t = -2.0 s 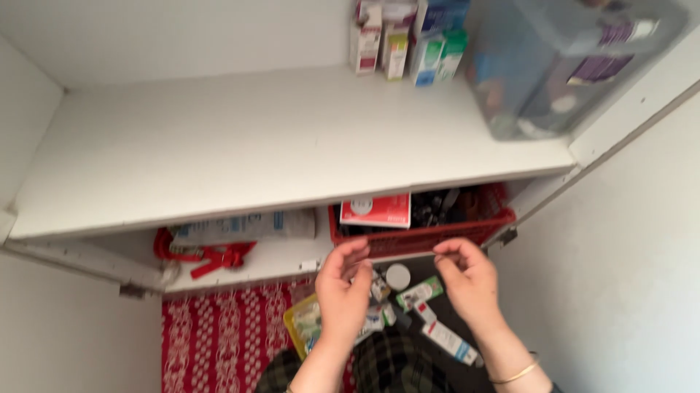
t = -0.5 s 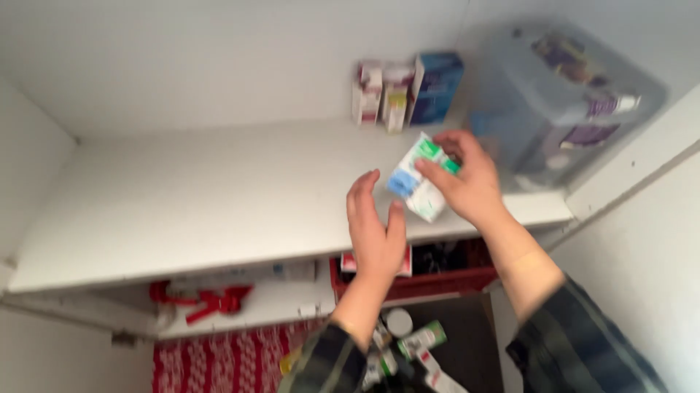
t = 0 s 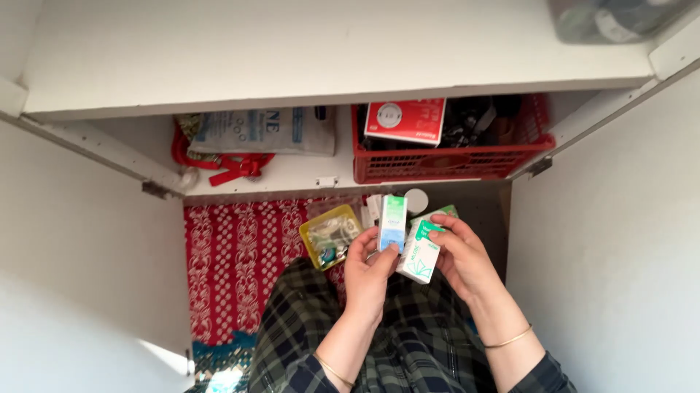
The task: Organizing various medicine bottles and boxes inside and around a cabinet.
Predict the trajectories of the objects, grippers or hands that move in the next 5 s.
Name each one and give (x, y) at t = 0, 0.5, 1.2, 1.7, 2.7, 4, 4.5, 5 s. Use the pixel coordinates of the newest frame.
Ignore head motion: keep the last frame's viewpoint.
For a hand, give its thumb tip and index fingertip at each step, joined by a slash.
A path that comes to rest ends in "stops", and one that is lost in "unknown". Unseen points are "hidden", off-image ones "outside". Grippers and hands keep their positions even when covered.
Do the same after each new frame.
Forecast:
white medicine box with blue and green ends: (393, 224) (384, 244) (391, 235) (384, 239) (372, 245) stops
white and teal-green medicine box: (421, 250) (431, 249) (417, 228) (396, 228) (362, 228) stops
blue Hypoclor solution box: outside outside outside outside (458, 58) (385, 255) (342, 288) hidden
left hand: (392, 246)/(380, 230) (385, 268)/(375, 251) (383, 256)/(370, 242) (422, 85)/(413, 39) (375, 144)/(353, 106) (372, 281)/(359, 245) (344, 251)/(324, 227) (387, 79)/(378, 37)
right hand: (435, 236)/(431, 219) (444, 236)/(448, 221) (448, 230)/(452, 213) (485, 63)/(503, 26) (488, 10)/outside (410, 277)/(402, 256) (433, 254)/(438, 234) (406, 10)/outside

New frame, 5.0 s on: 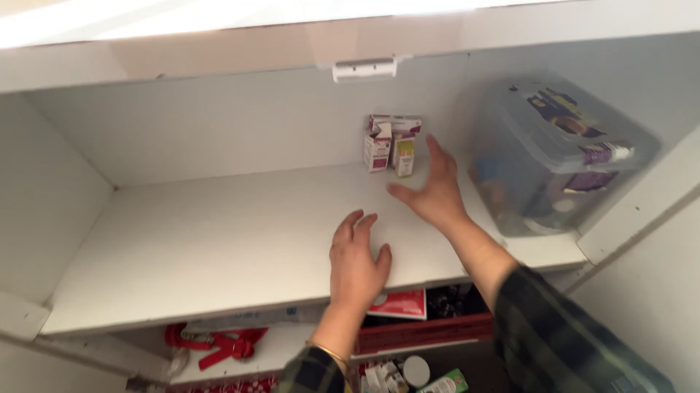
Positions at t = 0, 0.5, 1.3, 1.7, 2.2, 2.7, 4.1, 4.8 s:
white and maroon open medicine box: (377, 148) (380, 155) outside outside hidden hidden hidden hidden
small white and yellow-green medicine box: (404, 156) (398, 281) outside hidden hidden hidden hidden hidden
long slim white medicine box: (395, 123) (387, 128) outside outside hidden hidden hidden hidden
large translucent plastic container: (552, 162) (552, 162) (552, 162) (552, 162) (552, 162) (521, 165) outside outside
translucent container lid with purple label: (569, 118) (569, 118) (569, 118) (569, 118) (569, 118) (545, 120) outside outside
blue rubber gloves: (486, 169) (486, 169) (486, 169) (486, 169) (486, 169) (477, 173) (321, 391) outside
left hand: (386, 248)/(374, 215) (387, 243)/(370, 215) outside outside (473, 336)/(461, 300) (506, 292)/(500, 265) outside/(327, 386) outside
right hand: (393, 190)/(433, 138) (379, 151)/(401, 116) outside outside (523, 241)/(579, 197) (504, 174)/(560, 142) outside outside

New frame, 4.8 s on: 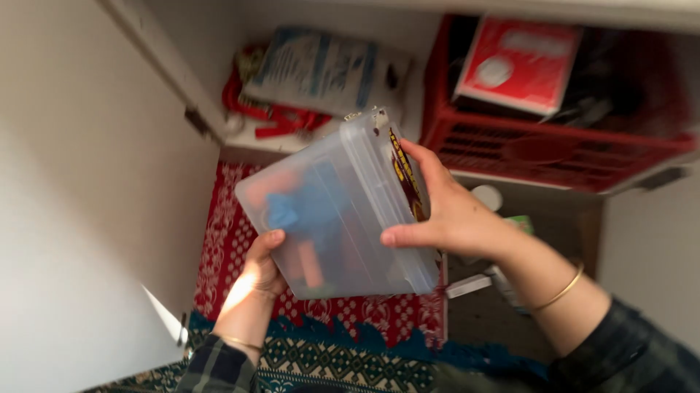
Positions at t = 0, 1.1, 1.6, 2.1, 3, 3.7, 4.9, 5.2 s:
large translucent plastic container: (334, 213) (347, 338) (348, 341) (349, 312) (357, 316) (351, 330) (345, 312) (338, 332)
translucent container lid with purple label: (400, 191) (400, 337) (404, 340) (387, 305) (390, 312) hidden (456, 317) (456, 317)
black phone: hidden hidden hidden hidden hidden (374, 306) (430, 296) (422, 302)
long orange-brown roll: hidden hidden hidden hidden hidden (387, 300) (436, 307) (436, 307)
blue rubber gloves: (306, 210) (334, 321) (338, 327) hidden hidden (367, 329) (384, 318) (369, 310)
light blue and white packet: hidden hidden hidden hidden hidden hidden (323, 313) (340, 318)
white gauze roll: hidden hidden hidden hidden hidden hidden (303, 307) (294, 291)
left hand: (282, 234)/(303, 210) (298, 328)/(329, 314) (301, 336)/(327, 327) (347, 367)/(318, 261) (355, 361)/(348, 278) (314, 377)/(299, 287) (301, 361)/(285, 267) (278, 309)/(314, 318)
right hand: (387, 242)/(403, 141) (400, 297)/(395, 267) (401, 290)/(394, 271) (386, 355)/(372, 261) (394, 363)/(379, 258) (416, 317)/(400, 291) (469, 288)/(460, 277) (460, 263)/(457, 256)

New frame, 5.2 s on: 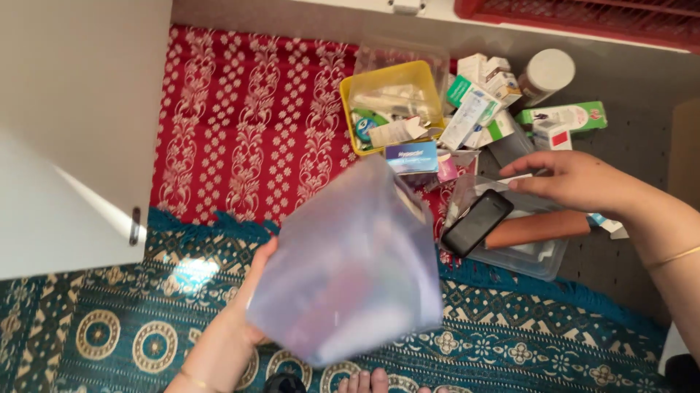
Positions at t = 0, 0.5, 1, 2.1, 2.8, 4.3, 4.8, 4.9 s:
white and maroon open medicine box: (398, 132) (398, 132) (398, 132) (398, 132) (398, 132) (379, 188) (415, 189) (434, 154)
large translucent plastic container: (348, 267) (241, 210) (233, 233) (217, 61) (225, 54) stops
blue rubber gloves: (383, 254) (343, 249) stops
light blue and white packet: (350, 255) (383, 269) stops
white gauze roll: (285, 217) (274, 188) (265, 164) stops
yellow plastic box of medicines with clear lid: (393, 107) (393, 107) (393, 107) (393, 107) (396, 118) (379, 183) (379, 178) (377, 177)
left hand: (273, 240)/(318, 252) (188, 212)/(245, 200) (243, 304)/(211, 272) (190, 134)/(165, 135) (336, 189)/(352, 166) (344, 223)/(337, 220) stops
right hand: (511, 188)/(505, 179) (507, 187)/(500, 180) (506, 181)/(499, 171) (425, 190)/(421, 128) (428, 186)/(393, 149) (418, 192)/(383, 157) (433, 205)/(431, 178) (449, 171)/(460, 147)

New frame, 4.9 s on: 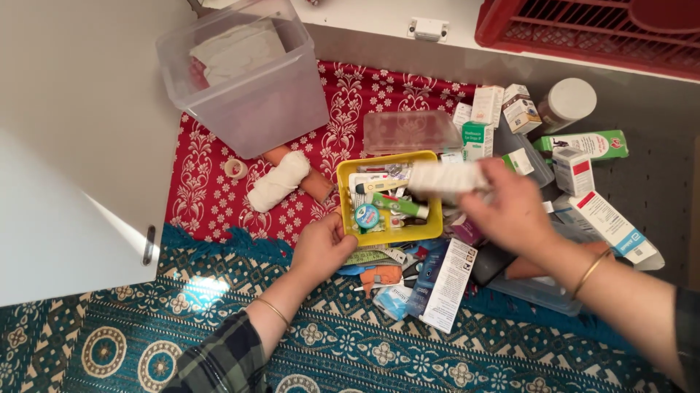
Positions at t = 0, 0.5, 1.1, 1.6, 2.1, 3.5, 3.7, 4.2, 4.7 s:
white and maroon open medicine box: (447, 178) (465, 161) (401, 222) (412, 227) stops
cream digital thermometer: (382, 184) (382, 184) (382, 184) (375, 184) (394, 198) (397, 203) stops
left hand: (353, 238)/(344, 238) (348, 227)/(348, 230) (344, 214)/(349, 228) (348, 217)/(345, 230) (379, 208)/(382, 207) (376, 198)/(386, 193) (375, 198)/(383, 194) (379, 201)/(385, 197) (382, 201)/(387, 196)
right hand: (463, 196)/(474, 171) (481, 171)/(485, 162) (435, 233)/(408, 217) (406, 190)/(407, 189) (413, 214)/(412, 196) (427, 211)/(414, 209) (425, 212)/(412, 211) (428, 210)/(420, 215) (433, 208)/(427, 214)

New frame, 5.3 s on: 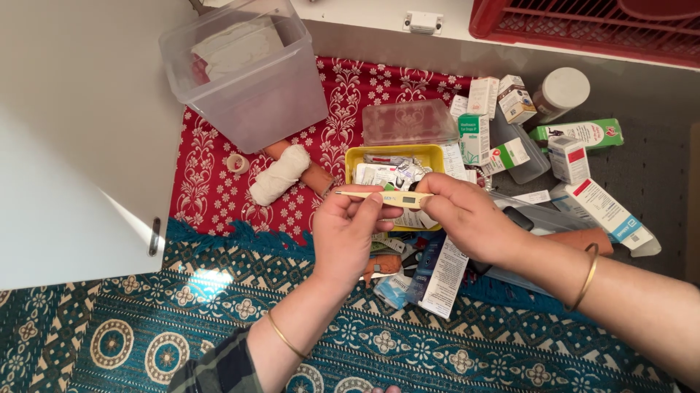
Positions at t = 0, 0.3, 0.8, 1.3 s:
left hand: (376, 196)/(382, 191) (376, 196)/(381, 189) (377, 199)/(381, 193) (336, 183)/(341, 188)
right hand: (426, 202)/(422, 208) (428, 206)/(418, 212) (428, 205)/(422, 217) (429, 179)/(424, 163)

